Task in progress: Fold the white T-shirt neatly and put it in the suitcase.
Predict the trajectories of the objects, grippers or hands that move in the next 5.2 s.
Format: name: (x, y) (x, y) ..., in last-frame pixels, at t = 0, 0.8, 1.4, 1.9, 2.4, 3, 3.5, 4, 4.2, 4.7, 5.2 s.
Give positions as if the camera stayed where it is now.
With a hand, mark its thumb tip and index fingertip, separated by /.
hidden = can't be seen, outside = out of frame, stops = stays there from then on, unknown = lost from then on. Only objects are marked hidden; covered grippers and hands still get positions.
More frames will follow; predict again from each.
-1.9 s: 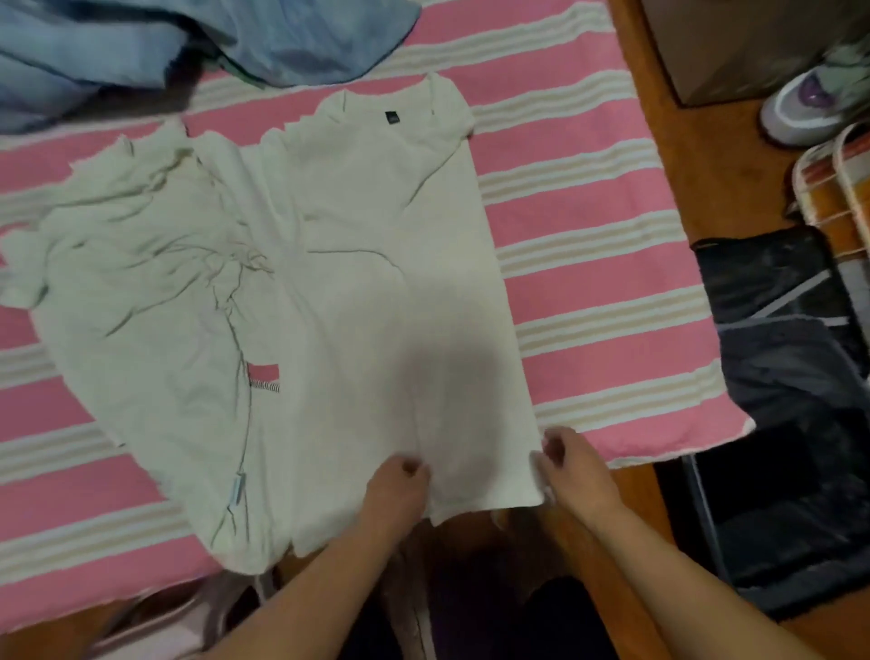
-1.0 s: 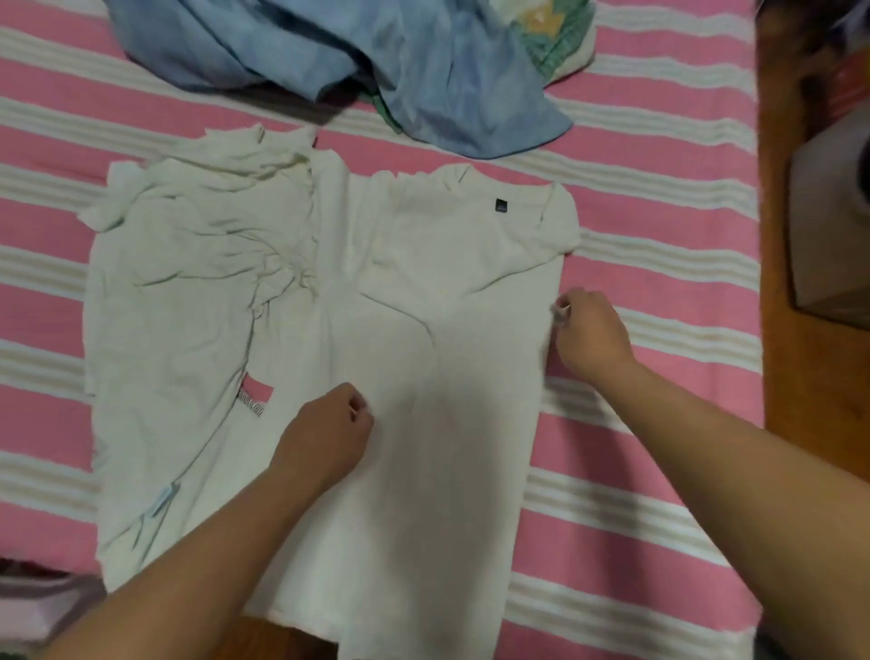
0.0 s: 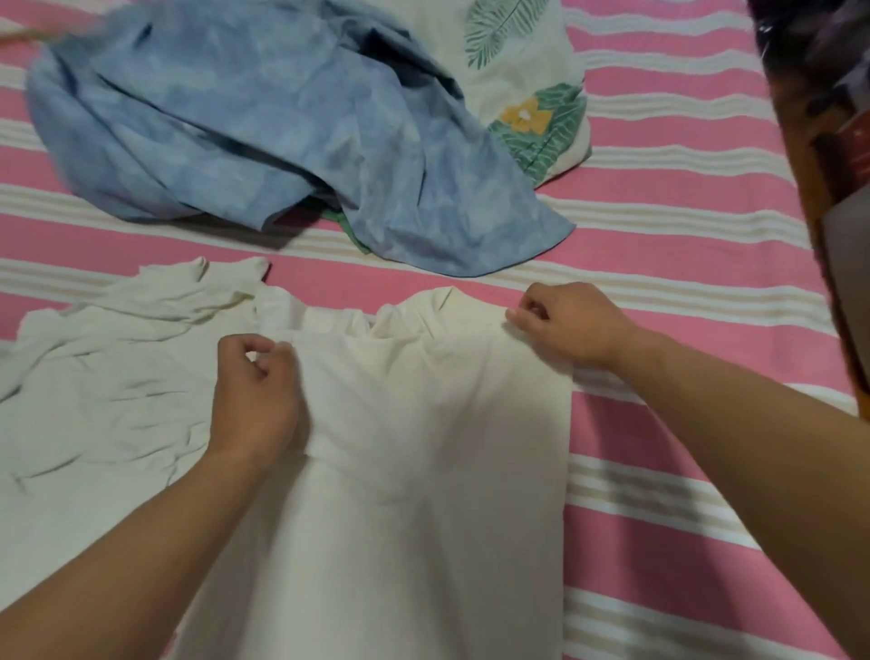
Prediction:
plain white T-shirt: (415, 490) (412, 500) (394, 503) (355, 531) (388, 529) (390, 508) (337, 558) (342, 607) (383, 587) (362, 605) (389, 574)
left hand: (285, 342)/(274, 348) (239, 372)/(237, 363) (269, 385)/(238, 366) (87, 455)/(82, 475) (247, 344)/(242, 324) (187, 327)/(157, 334) (150, 512)/(140, 518) outside (230, 639)/(235, 623) (335, 517)/(330, 523) (410, 561)/(393, 508)
right hand: (513, 313)/(530, 318) (512, 324)/(506, 299) (400, 340)/(402, 301) (395, 340)/(400, 303) (419, 323)/(415, 288) (418, 300)/(428, 289) (339, 354)/(339, 324) (315, 414)/(323, 365) (317, 378)/(296, 325) (376, 331)/(358, 334) (529, 389)/(532, 379)

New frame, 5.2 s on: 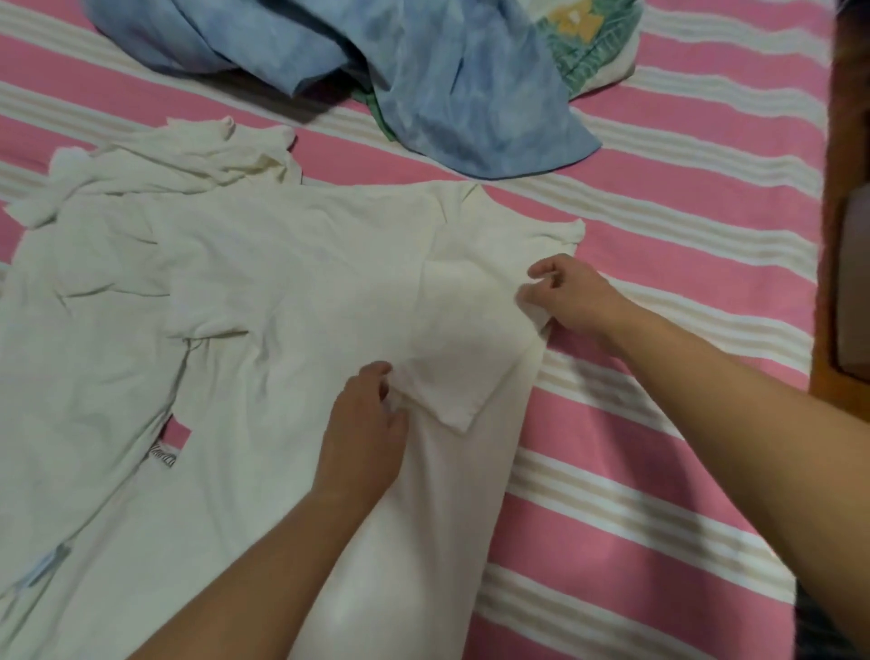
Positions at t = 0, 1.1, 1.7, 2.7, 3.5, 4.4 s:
plain white T-shirt: (381, 415) (399, 386) (388, 405) (302, 450) (361, 510) (437, 453)
left hand: (399, 409)/(390, 367) (476, 230)/(462, 236) (387, 403)/(372, 375) (138, 608)/(115, 584) outside outside
right hand: (526, 288)/(530, 280) (594, 232)/(581, 238) (472, 305)/(476, 263) (163, 339)/(167, 263) (487, 387)/(513, 387) (604, 383)/(599, 370)

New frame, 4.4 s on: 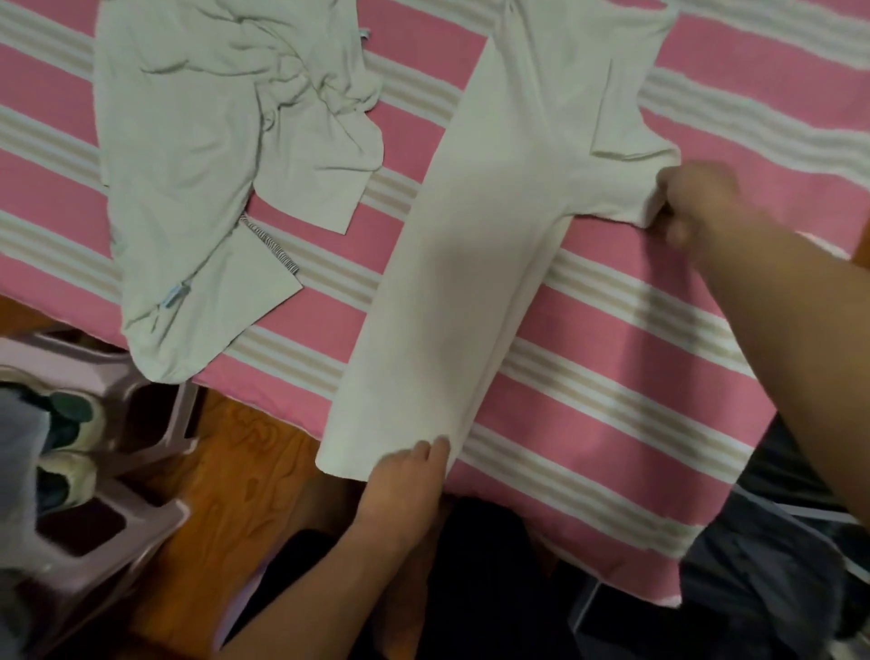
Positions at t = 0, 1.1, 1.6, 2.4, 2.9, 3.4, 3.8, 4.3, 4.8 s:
plain white T-shirt: (483, 245) (470, 246) (478, 239) (523, 170) (532, 159) (538, 168) (536, 140) (512, 173) (508, 182)
left hand: (429, 473)/(440, 440) (284, 483)/(306, 450) (419, 322)/(417, 330) (576, 25)/outside outside (574, 101)/(583, 55) outside/(579, 16) (505, 53)/(512, 53) (509, 63)/(471, 27)
right hand: (654, 194)/(652, 180) (435, 450)/(438, 476) (564, 306)/(565, 301) (706, 135)/(681, 164) (726, 148)/(711, 156) (671, 176)/(663, 194) (630, 51)/outside (618, 64)/(620, 57) (634, 52)/(683, 46)

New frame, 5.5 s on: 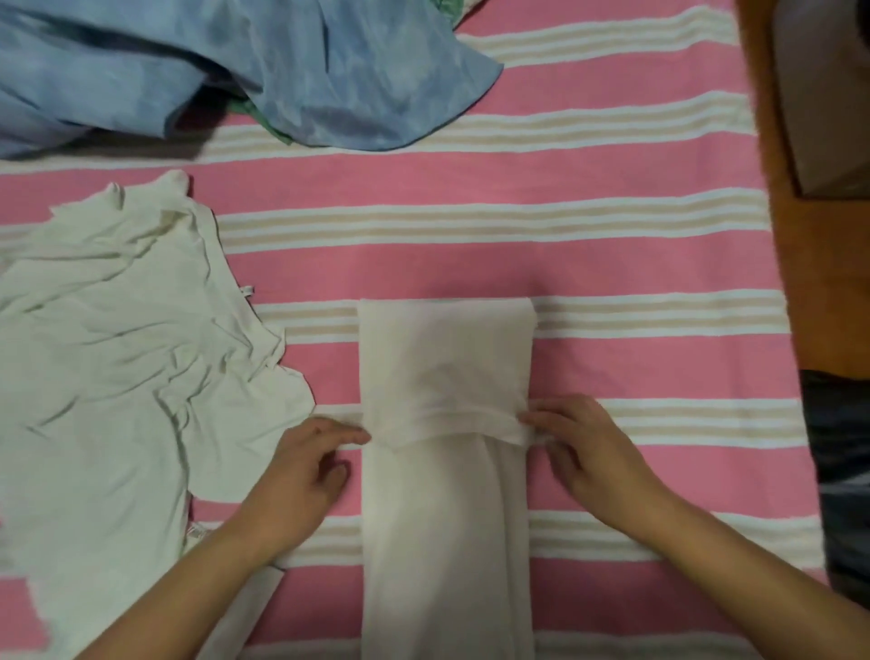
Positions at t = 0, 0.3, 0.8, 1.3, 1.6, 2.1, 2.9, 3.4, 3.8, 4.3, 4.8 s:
plain white T-shirt: (446, 469) (446, 476) (449, 508) (446, 511) (440, 531) (442, 532) (455, 548) (454, 539) (460, 651) (454, 551) (459, 615)
left hand: (338, 466)/(369, 442) (423, 356)/(420, 308) (444, 535)/(447, 469) outside outside outside outside outside outside outside/(415, 643) outside/(406, 658)
right hand: (559, 446)/(524, 415) (505, 359)/(501, 309) (472, 521)/(466, 452) outside/(499, 650) outside outside outside outside outside (526, 654)/(527, 626) (525, 654)/(521, 637)

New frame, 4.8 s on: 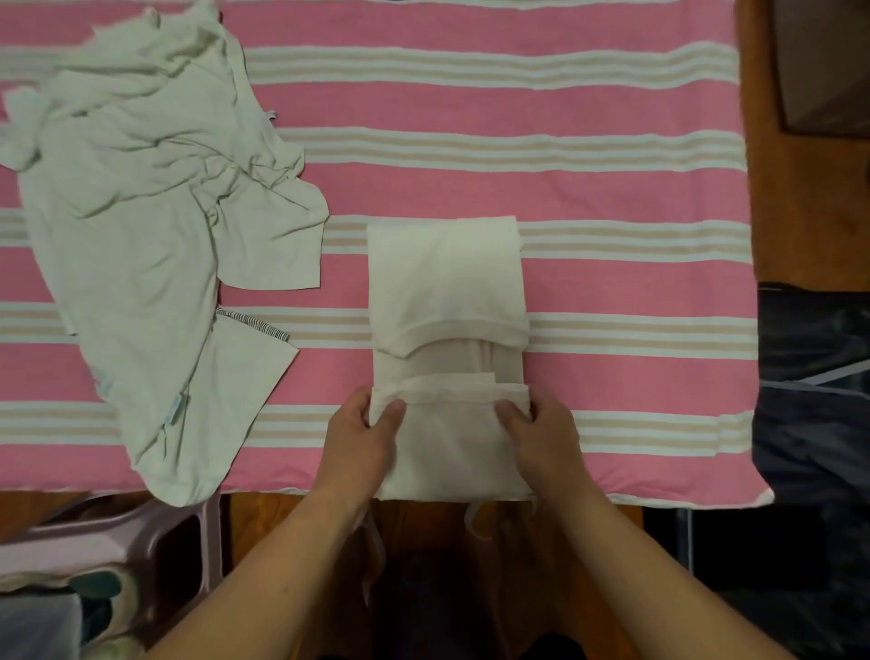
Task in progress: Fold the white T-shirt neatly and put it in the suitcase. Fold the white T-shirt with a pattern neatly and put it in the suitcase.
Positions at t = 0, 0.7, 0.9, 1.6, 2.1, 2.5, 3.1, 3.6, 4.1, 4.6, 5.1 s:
plain white T-shirt: (449, 357) (449, 345) (451, 356) (446, 318) (435, 318) (599, 490) outside (765, 630) (762, 629) (779, 642) (779, 642)
left hand: (398, 398)/(403, 392) (409, 492)/(427, 446) (425, 452)/(439, 439) (462, 342)/(449, 290) (429, 333)/(411, 279) (568, 444)/(589, 422) outside (682, 623)/(673, 614) (704, 625)/(707, 619) (669, 641)/(665, 629) (116, 596)/(127, 577)
right hand: (501, 397)/(498, 388) (496, 458)/(482, 410) (522, 473)/(498, 464) (474, 288)/(488, 247) (461, 324)/(498, 286) (611, 490)/(637, 453) outside (709, 607)/(759, 612) (714, 622)/(739, 603) (817, 638)/(795, 587) (262, 498)/(243, 468)

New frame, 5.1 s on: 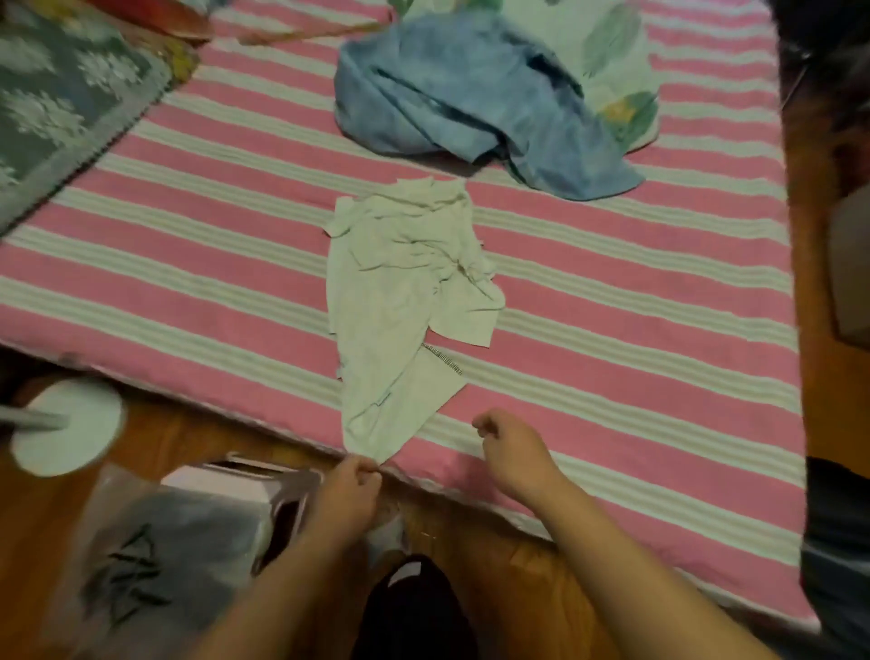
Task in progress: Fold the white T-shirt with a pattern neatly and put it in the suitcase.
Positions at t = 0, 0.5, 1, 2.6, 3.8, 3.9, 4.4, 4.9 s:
white T-shirt with cartoon print: (401, 306) (392, 291) (489, 247) (521, 438) (632, 168) (705, 148) (813, 198) (709, 134)
small crumpled white garment: hidden hidden hidden (442, 297) (286, 171) stops
left hand: (374, 480)/(378, 473) (351, 388)/(351, 389) outside (415, 308)/(424, 316) outside outside (821, 3)/outside outside
right hand: (495, 437)/(476, 423) (474, 408)/(461, 403) (614, 115)/(573, 71) (683, 469)/(678, 476) outside unknown

